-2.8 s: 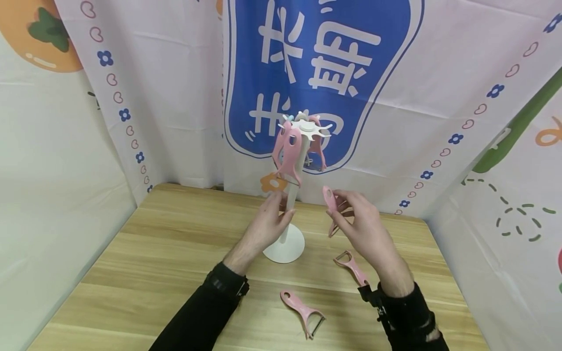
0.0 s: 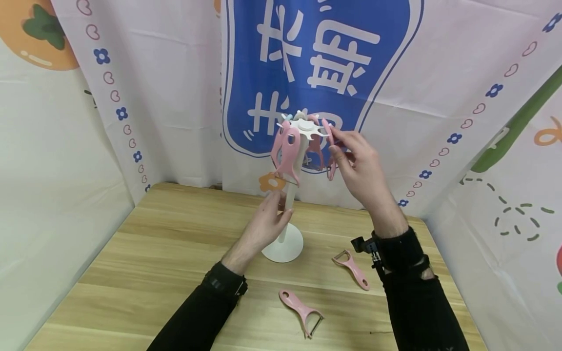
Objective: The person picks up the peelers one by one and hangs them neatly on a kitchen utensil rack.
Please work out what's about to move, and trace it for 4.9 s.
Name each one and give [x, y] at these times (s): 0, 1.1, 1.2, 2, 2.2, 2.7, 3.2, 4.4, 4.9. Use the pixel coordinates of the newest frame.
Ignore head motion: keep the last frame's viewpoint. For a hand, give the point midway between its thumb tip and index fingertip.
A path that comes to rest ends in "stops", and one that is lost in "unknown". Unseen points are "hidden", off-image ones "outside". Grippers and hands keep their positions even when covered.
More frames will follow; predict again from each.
right hand: [323, 139] [325, 149] [327, 153] [330, 183] [328, 191] [316, 212] [301, 233] [284, 276] [283, 296]

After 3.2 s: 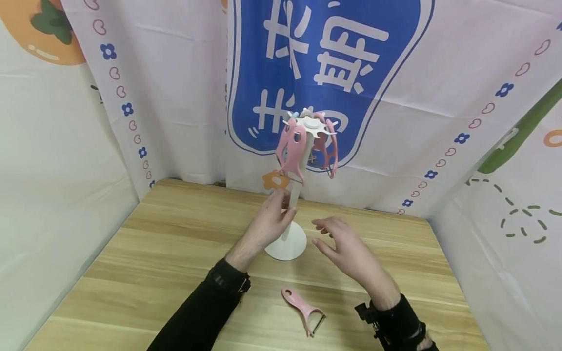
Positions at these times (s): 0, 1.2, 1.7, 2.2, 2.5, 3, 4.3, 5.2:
pink peeler: [304, 309] [304, 309] [304, 309] [300, 302] [300, 297] [304, 287] [312, 256] [314, 234]
right hand: [305, 232] [288, 274] [286, 294] [290, 299] [291, 296] [293, 285] [298, 252] [302, 230]

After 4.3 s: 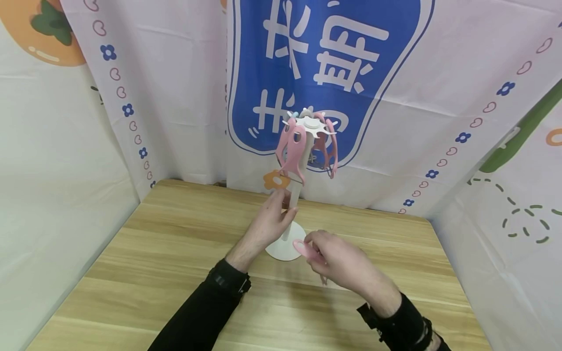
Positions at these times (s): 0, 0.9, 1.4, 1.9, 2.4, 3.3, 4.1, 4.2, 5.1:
pink peeler: [312, 256] [314, 234] [319, 221] [327, 204] [333, 181] [340, 150] [332, 151] stops
right hand: [298, 252] [302, 230] [306, 217] [316, 200] [324, 177] [335, 148] [327, 153] [325, 153] [334, 179]

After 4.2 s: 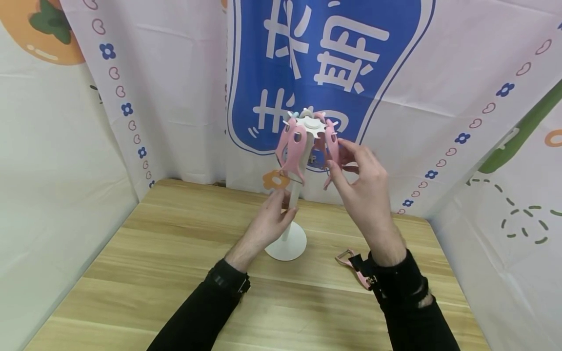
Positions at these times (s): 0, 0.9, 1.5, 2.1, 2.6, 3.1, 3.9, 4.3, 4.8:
right hand: [326, 153] [334, 179] [340, 202] [343, 217] [341, 227] [341, 236] [340, 251] [340, 257] [339, 257]

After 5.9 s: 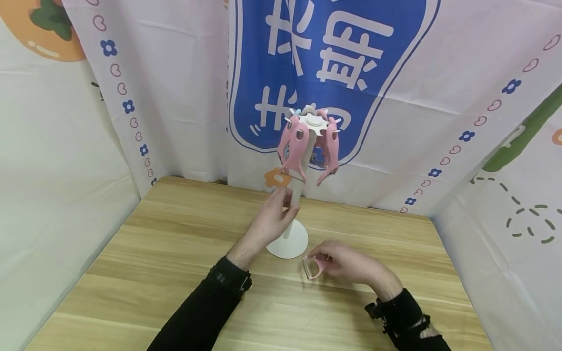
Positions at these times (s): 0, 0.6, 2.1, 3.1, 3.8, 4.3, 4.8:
pink peeler: [321, 264] [317, 273] [318, 271] [321, 262] [326, 241] [327, 231] [329, 222]
right hand: [309, 262] [304, 272] [311, 267] [311, 255] [315, 234] [318, 225] [320, 216]

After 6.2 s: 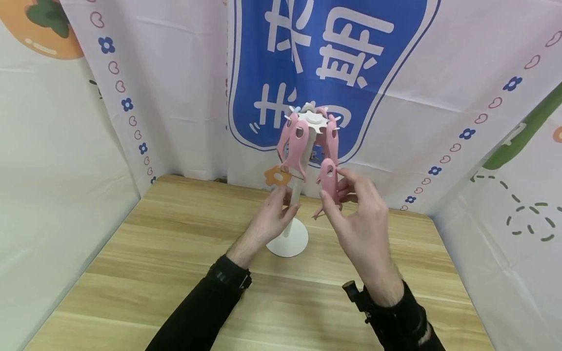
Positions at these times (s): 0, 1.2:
pink peeler: [328, 186] [316, 153]
right hand: [321, 183] [309, 149]

